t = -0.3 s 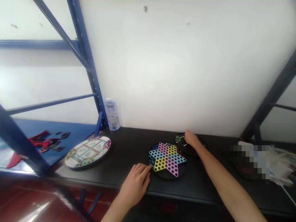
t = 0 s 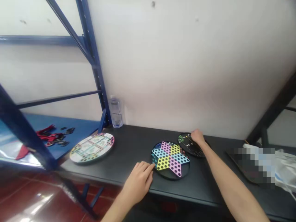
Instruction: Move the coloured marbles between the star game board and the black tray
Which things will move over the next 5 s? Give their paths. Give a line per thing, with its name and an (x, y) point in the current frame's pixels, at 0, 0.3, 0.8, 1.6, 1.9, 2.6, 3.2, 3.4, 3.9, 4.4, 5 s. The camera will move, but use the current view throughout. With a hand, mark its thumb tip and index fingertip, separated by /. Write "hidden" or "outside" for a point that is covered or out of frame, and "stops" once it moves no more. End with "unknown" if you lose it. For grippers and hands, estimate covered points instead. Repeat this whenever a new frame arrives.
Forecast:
round Chinese checkers star board: (170, 158) (170, 158) (170, 158) (170, 158) (170, 158) (171, 157) (177, 160) stops
handful of yellow marbles: hidden (203, 135) (203, 136) (204, 138) (204, 139) (195, 143) (191, 145) (192, 145) (190, 146) stops
left hand: (152, 173)/(158, 166) (152, 173)/(158, 166) (152, 172)/(158, 166) (153, 172)/(159, 165) (154, 172)/(159, 164) (157, 173)/(159, 167) (180, 182)/(179, 185) (178, 181)/(181, 181) (161, 173)/(163, 175) stops

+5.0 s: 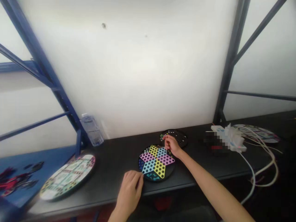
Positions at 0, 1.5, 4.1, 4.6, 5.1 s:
left hand: (143, 178)/(145, 178) (142, 179)/(145, 177) (132, 154)/(135, 149) (135, 149)/(137, 147) (133, 150)/(133, 148)
right hand: (166, 140)/(165, 139) (165, 139)/(164, 140) (174, 137)/(173, 135) (174, 140)/(172, 139) (175, 140)/(173, 139)

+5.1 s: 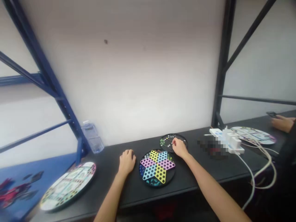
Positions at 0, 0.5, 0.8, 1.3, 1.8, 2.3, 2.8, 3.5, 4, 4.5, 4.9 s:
round Chinese checkers star board: (157, 166) (157, 166) (158, 166) (152, 165) (148, 159) (153, 156) stops
round black tray lid with printed top: (173, 142) (173, 142) (173, 142) (175, 143) (179, 143) (182, 144) stops
handful of green marbles: (162, 142) (162, 142) (162, 142) (162, 142) (162, 142) (162, 142) (162, 142) (162, 142) (174, 146) (173, 147) (173, 148)
left hand: (135, 155)/(134, 154) (136, 154)/(137, 153) (143, 155)/(143, 156) (138, 157)/(140, 151) (134, 156)/(136, 151) (138, 158)/(140, 152) (137, 153)/(138, 151) (137, 155)/(138, 153) (136, 155)/(138, 153) stops
right hand: (175, 145)/(174, 144) (174, 146)/(172, 144) (173, 150)/(170, 147) (173, 151)/(173, 150) (178, 151)/(178, 146) (181, 145)/(176, 143) (177, 142)/(176, 141) stops

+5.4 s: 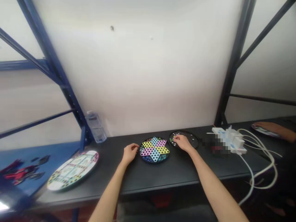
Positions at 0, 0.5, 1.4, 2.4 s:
handful of green marbles: (175, 139) (181, 138) (175, 138) (180, 135)
right hand: (175, 140)/(175, 141) (179, 131)/(182, 136) (175, 137)/(176, 137) (178, 132)/(179, 137)

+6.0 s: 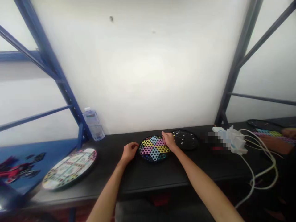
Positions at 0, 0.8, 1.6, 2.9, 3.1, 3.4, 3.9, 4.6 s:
round black tray lid with printed top: (184, 139) (184, 139) (184, 140) (153, 145) (154, 150) stops
left hand: (137, 147)/(139, 146) (137, 147)/(139, 146) (137, 146)/(139, 146) (130, 139)/(136, 140) (141, 147)/(140, 143) (141, 146)/(141, 142) (141, 145)/(141, 142) (143, 146)/(143, 143)
right hand: (163, 132)/(164, 139) (165, 131)/(164, 137) (181, 135)/(182, 139) (166, 132)/(166, 137) (166, 137)/(167, 141) stops

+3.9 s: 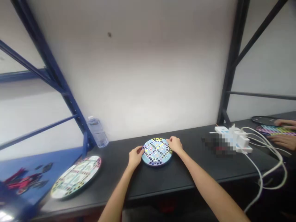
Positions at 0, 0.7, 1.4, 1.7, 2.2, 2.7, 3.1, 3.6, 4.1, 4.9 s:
left hand: (144, 150)/(144, 147) (147, 151)/(146, 147) (148, 148)/(148, 144) (139, 145)/(139, 140) (137, 151)/(135, 145) (136, 151)/(134, 146) stops
right hand: (168, 140)/(170, 143) (169, 140)/(171, 142) (173, 142)/(173, 144) (178, 137)/(179, 132) (182, 142)/(184, 136) unknown

